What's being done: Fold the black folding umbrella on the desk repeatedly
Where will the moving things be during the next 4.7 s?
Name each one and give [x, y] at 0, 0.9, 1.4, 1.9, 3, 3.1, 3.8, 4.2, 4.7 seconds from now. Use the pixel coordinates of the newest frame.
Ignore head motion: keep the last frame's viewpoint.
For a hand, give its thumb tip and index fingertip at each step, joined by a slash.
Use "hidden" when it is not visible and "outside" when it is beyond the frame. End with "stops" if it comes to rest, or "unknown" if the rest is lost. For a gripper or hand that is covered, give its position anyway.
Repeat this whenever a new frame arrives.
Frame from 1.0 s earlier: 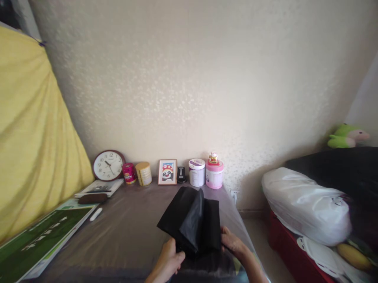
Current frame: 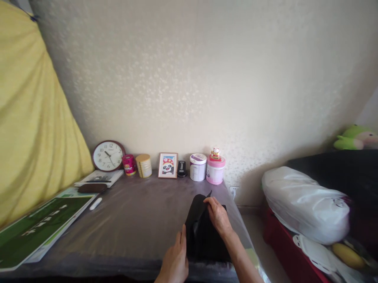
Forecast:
black folding umbrella: [204, 230] [199, 228] [201, 231] [205, 229] [199, 228] [199, 228] [199, 222] [200, 231] [200, 230]
left hand: [180, 260]/[185, 226] [186, 265]/[193, 228] [183, 267]/[192, 229] [184, 269]/[190, 229] [186, 264]/[187, 231] [186, 263]/[187, 231] [190, 267]/[195, 230] [187, 267]/[194, 228] [185, 258]/[194, 228]
right hand: [209, 204]/[203, 202] [191, 214]/[186, 215] [193, 203]/[190, 205] [225, 207]/[224, 206] [190, 207]/[191, 208] [190, 207]/[191, 207] [187, 220]/[182, 220] [194, 201]/[191, 200] [192, 201]/[189, 206]

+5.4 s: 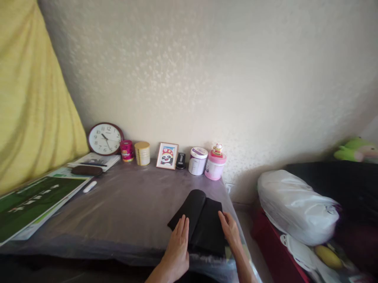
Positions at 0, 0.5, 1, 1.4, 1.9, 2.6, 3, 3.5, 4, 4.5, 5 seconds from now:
black folding umbrella: [200, 222] [196, 220] [194, 220] [193, 220] [193, 216] [194, 222] [197, 220] [197, 219] [197, 219] [191, 218] [189, 219]
left hand: [180, 254]/[188, 220] [182, 256]/[187, 220] [181, 250]/[183, 222] [180, 245]/[182, 226] [182, 251]/[189, 219] [181, 250]/[186, 219] [181, 251]/[186, 218] [179, 249]/[183, 216] [178, 250]/[184, 217] [179, 251]/[183, 219] [177, 249]/[180, 225]
right hand: [220, 211]/[218, 215] [202, 197]/[199, 198] [190, 198]/[191, 195] [184, 201]/[181, 202] [184, 211]/[179, 211] [188, 199]/[183, 203] [214, 194]/[211, 194] [218, 204]/[216, 208] [216, 204]/[217, 214] [198, 188]/[197, 191] [190, 190]/[191, 190]

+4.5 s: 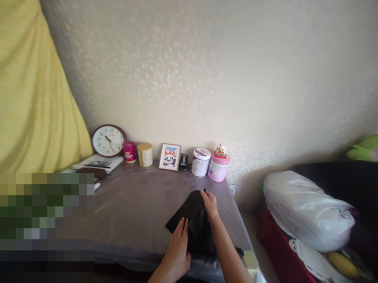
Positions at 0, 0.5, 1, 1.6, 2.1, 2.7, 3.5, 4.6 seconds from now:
left hand: [183, 256]/[186, 223] [180, 255]/[183, 229] [186, 253]/[197, 223] [183, 254]/[190, 222] [181, 258]/[188, 222] [178, 247]/[183, 215] [179, 252]/[185, 219] [181, 254]/[192, 225]
right hand: [201, 190]/[201, 193] [193, 192]/[194, 192] [188, 198]/[185, 202] [189, 199]/[184, 200] [187, 209]/[182, 212] [223, 209]/[219, 215] [205, 195]/[204, 202] [185, 197]/[183, 198]

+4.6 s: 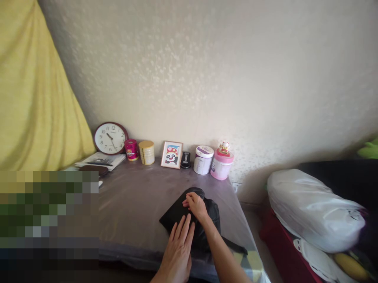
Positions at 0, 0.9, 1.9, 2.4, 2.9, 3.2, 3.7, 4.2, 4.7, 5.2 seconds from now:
black folding umbrella: [192, 220] [191, 219] [213, 226] [206, 223] [208, 224] [209, 227] [208, 228] [204, 227] stops
left hand: [184, 254]/[195, 225] [177, 253]/[183, 218] [181, 241]/[184, 226] [188, 246]/[188, 228] [188, 252]/[186, 223] [187, 253]/[187, 223] [188, 256]/[189, 224] [187, 257]/[188, 230] [190, 262]/[198, 223] [189, 260]/[195, 222]
right hand: [188, 196]/[185, 196] [196, 193]/[192, 189] unknown

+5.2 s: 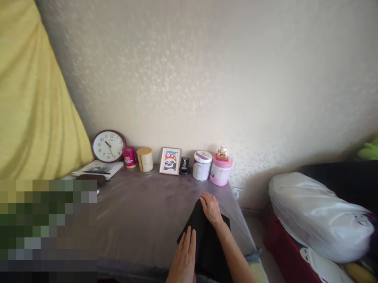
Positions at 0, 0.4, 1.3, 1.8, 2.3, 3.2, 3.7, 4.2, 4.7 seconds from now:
left hand: [188, 276]/[194, 232] [187, 276]/[194, 233] [187, 273]/[193, 232] [187, 274]/[190, 232] [189, 273]/[190, 234] [190, 264]/[195, 231] [191, 262]/[193, 232] [194, 266]/[193, 231] [186, 271]/[192, 231]
right hand: [201, 200]/[197, 199] [206, 202]/[203, 199] [227, 230]/[227, 226] [216, 219]/[216, 225] [196, 210]/[197, 208] [192, 218]/[188, 222] [207, 198]/[204, 197] [223, 228]/[223, 229] [219, 221]/[218, 223]

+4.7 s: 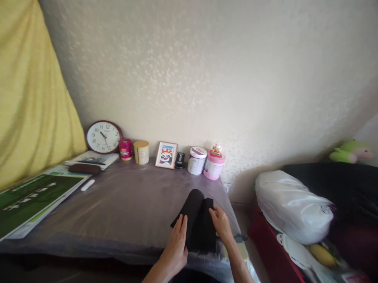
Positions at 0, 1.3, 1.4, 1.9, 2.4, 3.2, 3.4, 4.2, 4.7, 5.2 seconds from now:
black folding umbrella: [197, 221] [194, 218] [194, 217] [192, 220] [194, 220] [195, 221] [194, 219] [191, 219] stops
left hand: [180, 249]/[186, 217] [182, 245]/[187, 217] [181, 246]/[186, 217] [178, 250]/[184, 218] [178, 248]/[184, 219] [182, 245]/[182, 217] [180, 247]/[182, 217] [177, 248]/[182, 219] [178, 244]/[176, 213] [181, 238]/[178, 222]
right hand: [210, 209]/[209, 210] [184, 204]/[180, 207] [184, 208]/[180, 210] [189, 197]/[185, 199] [187, 204]/[182, 204] [211, 216]/[211, 217] [207, 214]/[207, 213] [186, 204]/[188, 198] [183, 210]/[181, 205] [183, 212]/[178, 206]

